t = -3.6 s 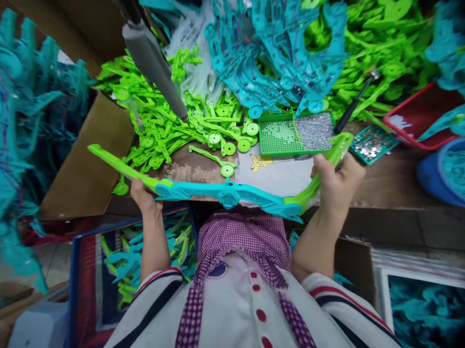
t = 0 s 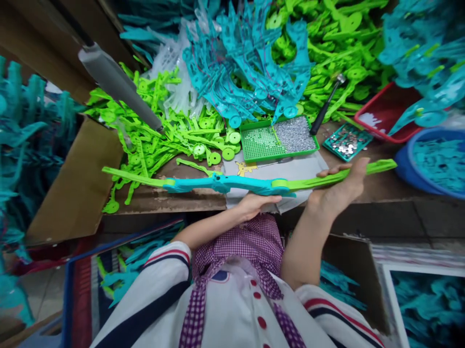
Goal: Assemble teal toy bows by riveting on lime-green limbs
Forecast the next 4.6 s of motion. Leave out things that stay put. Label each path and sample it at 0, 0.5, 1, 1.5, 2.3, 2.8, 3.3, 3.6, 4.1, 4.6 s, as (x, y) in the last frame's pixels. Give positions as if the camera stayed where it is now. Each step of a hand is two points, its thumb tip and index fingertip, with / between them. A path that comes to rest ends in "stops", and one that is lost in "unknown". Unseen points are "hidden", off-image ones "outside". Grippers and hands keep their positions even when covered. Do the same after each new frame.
teal toy bow with lime-green limbs: (220, 183) (232, 184) (230, 195) (244, 179) (244, 185) stops
left hand: (284, 195)/(280, 188) (213, 211)/(212, 201) (206, 206)/(209, 195) (218, 185)/(224, 177) (225, 194)/(226, 193) stops
right hand: (368, 158)/(348, 169) (360, 167)/(340, 173) (332, 186)/(323, 191) (378, 154)/(381, 170) (363, 114)/(376, 110) (387, 111)/(388, 109) (380, 108)/(383, 116) (395, 113)/(397, 112) (273, 136)/(276, 142) (281, 178)/(283, 184)

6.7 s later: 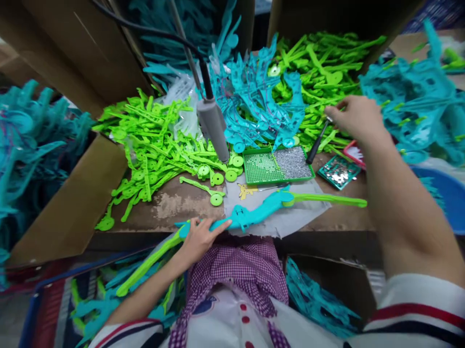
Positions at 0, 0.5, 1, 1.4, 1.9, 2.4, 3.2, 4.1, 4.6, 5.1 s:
teal toy bow with lime-green limbs: (240, 217) (242, 217) (241, 215) (240, 217) (241, 214) (255, 207) (256, 209) (253, 208) (260, 208) (247, 208)
small hammer with black handle: (318, 138) (338, 126) (313, 238) (303, 235) (353, 238) (292, 225) (244, 222) (218, 221) (226, 168) hidden
left hand: (215, 230)/(230, 221) (217, 228)/(234, 223) (217, 229)/(232, 222) (216, 229)/(232, 221) (215, 228)/(233, 221) (232, 222)/(240, 208) (192, 224)/(187, 211) (187, 231)/(183, 216) (183, 230)/(184, 225) (162, 227)/(161, 225)
right hand: (332, 104)/(336, 125) (336, 121)/(333, 136) (309, 251)/(306, 253) (302, 245)/(303, 256) (334, 244)/(329, 252) (287, 238)/(291, 246) (236, 234)/(243, 229) (210, 231)/(220, 231) (226, 189)/(221, 180) unknown

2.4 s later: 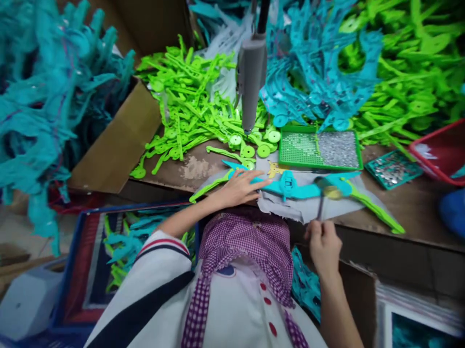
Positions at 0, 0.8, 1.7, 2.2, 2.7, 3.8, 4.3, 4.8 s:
teal toy bow with lime-green limbs: (286, 186) (287, 187) (284, 186) (293, 187) (287, 180) (287, 173) (290, 181) (282, 190)
small hammer with black handle: (320, 213) (263, 200) (238, 193) (278, 128) hidden (336, 89) stops
left hand: (257, 195)/(269, 184) (214, 189)/(212, 177) (209, 195)/(207, 180) (206, 193)/(207, 188) (193, 182)/(192, 180) (242, 180)/(235, 158) (264, 186)/(261, 176) (258, 192)/(254, 183)
right hand: (315, 222)/(314, 231) (259, 207)/(264, 206) (233, 199)/(241, 202) (277, 150)/(267, 144) unknown

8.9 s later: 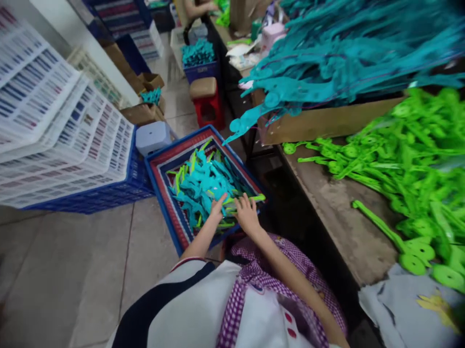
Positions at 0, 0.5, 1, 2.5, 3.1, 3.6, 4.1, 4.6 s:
left hand: (230, 194)/(227, 195) (270, 174)/(271, 167) outside outside outside outside (430, 329)/(437, 316) outside/(456, 317)
right hand: (236, 213)/(235, 202) (307, 256)/(296, 250) (449, 339)/(418, 321) outside unknown

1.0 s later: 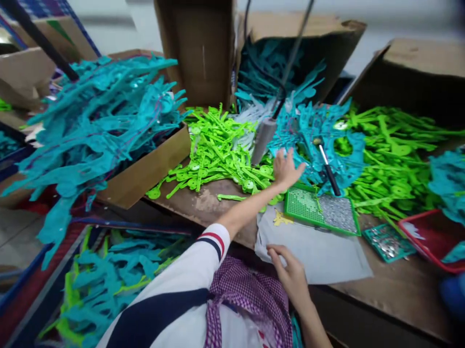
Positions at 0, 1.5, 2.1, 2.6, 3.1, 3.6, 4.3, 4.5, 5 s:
teal bow half-shell with wires: hidden (438, 181) (443, 182) (341, 254) (338, 211) (308, 175) (318, 168) stops
left hand: (303, 169)/(296, 153) (287, 204)/(292, 186) (290, 218)/(281, 199) (281, 210)/(277, 187) (276, 247)/(278, 232) (295, 227)/(285, 221) stops
right hand: (274, 252)/(269, 252) (322, 179)/(302, 175) (419, 200)/(373, 196) (357, 258)/(358, 265) (329, 217)/(323, 213) (312, 194)/(317, 191) (390, 255)/(387, 251) (389, 252)/(389, 252) (318, 225)/(312, 223)

